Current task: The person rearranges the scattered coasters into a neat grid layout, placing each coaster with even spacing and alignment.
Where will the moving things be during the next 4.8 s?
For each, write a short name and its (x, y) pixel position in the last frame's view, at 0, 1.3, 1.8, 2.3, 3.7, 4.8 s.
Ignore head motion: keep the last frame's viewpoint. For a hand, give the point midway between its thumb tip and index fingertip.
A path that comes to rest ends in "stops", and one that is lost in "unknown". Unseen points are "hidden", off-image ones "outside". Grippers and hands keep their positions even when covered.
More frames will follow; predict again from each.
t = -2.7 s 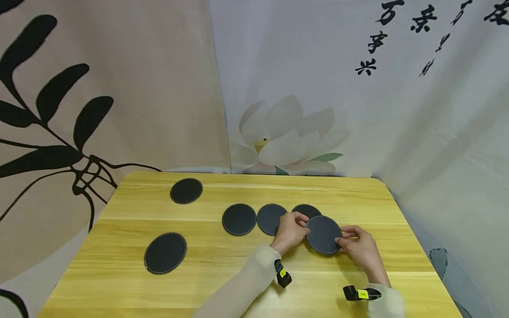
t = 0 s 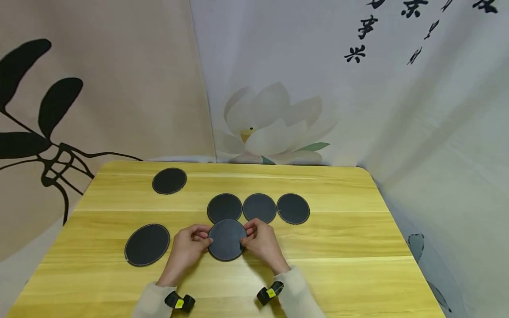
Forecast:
round black coaster: (227, 239) (220, 247) (218, 249) (218, 253) stops
left hand: (207, 234) (200, 241) (200, 240) (185, 229) (127, 235) (131, 240)
right hand: (238, 235) (232, 241) (231, 240) (222, 233) (164, 243) (166, 239)

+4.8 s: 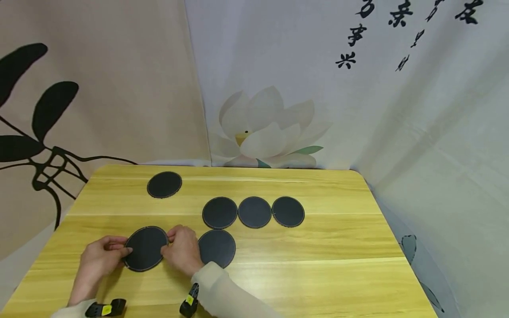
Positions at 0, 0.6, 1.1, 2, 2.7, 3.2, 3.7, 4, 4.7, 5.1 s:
round black coaster: (146, 248) (153, 245) (165, 242) (186, 237) (207, 235) (219, 237) (233, 237) (241, 240) (252, 244) (253, 245)
left hand: (124, 244) (130, 242) (143, 238) (165, 232) (187, 228) (199, 229) (215, 231) (222, 233) (233, 237) (233, 238)
right hand: (161, 242) (169, 239) (180, 235) (200, 231) (219, 230) (231, 231) (245, 232) (253, 235) (263, 239) (263, 240)

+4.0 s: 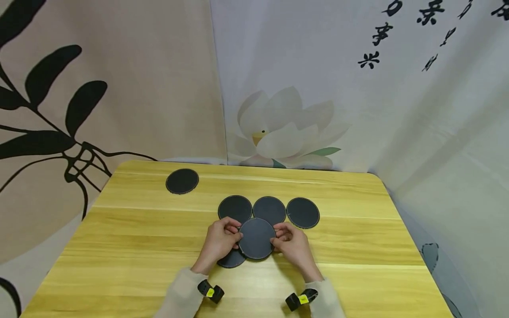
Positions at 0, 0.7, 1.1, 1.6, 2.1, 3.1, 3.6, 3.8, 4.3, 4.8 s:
round black coaster: (257, 238) (268, 243) (269, 244) (268, 245) (268, 246) (272, 242) stops
left hand: (237, 231) (248, 236) (248, 237) (249, 237) (250, 238) (247, 234) (228, 218) (217, 211) (196, 196) (173, 184)
right hand: (267, 234) (277, 239) (278, 240) (279, 243) (280, 243) (277, 235) (271, 222) (267, 217) (253, 211) (232, 206)

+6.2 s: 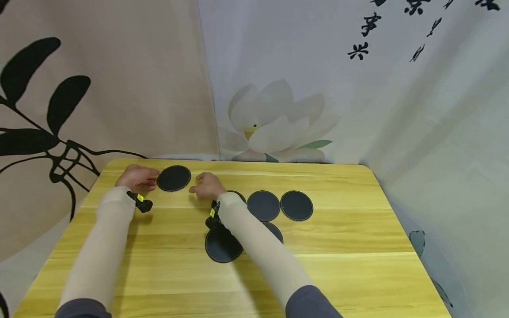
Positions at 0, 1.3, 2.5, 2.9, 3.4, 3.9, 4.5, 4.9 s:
round black coaster: (173, 178) (176, 180) (188, 180) (194, 182) (204, 186) (213, 190) (228, 194) (241, 198)
left hand: (154, 173) (159, 177) (171, 176) (176, 177) (186, 181) (195, 186) (211, 190) (223, 193)
right hand: (188, 184) (187, 185) (198, 177) (204, 180) (214, 184) (223, 187) (238, 192) (250, 195)

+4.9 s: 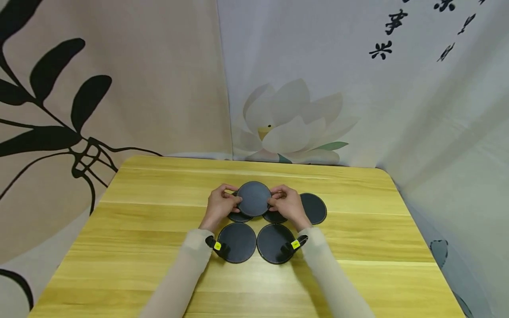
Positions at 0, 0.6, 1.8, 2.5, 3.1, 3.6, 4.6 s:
round black coaster: (254, 199) (269, 206) (306, 230) (318, 239) (318, 244) stops
left hand: (236, 194) (251, 200) (288, 220) (299, 227) (297, 231) (296, 233) (294, 219)
right hand: (263, 196) (279, 203) (316, 228) (328, 237) (328, 244) (327, 246) (325, 231)

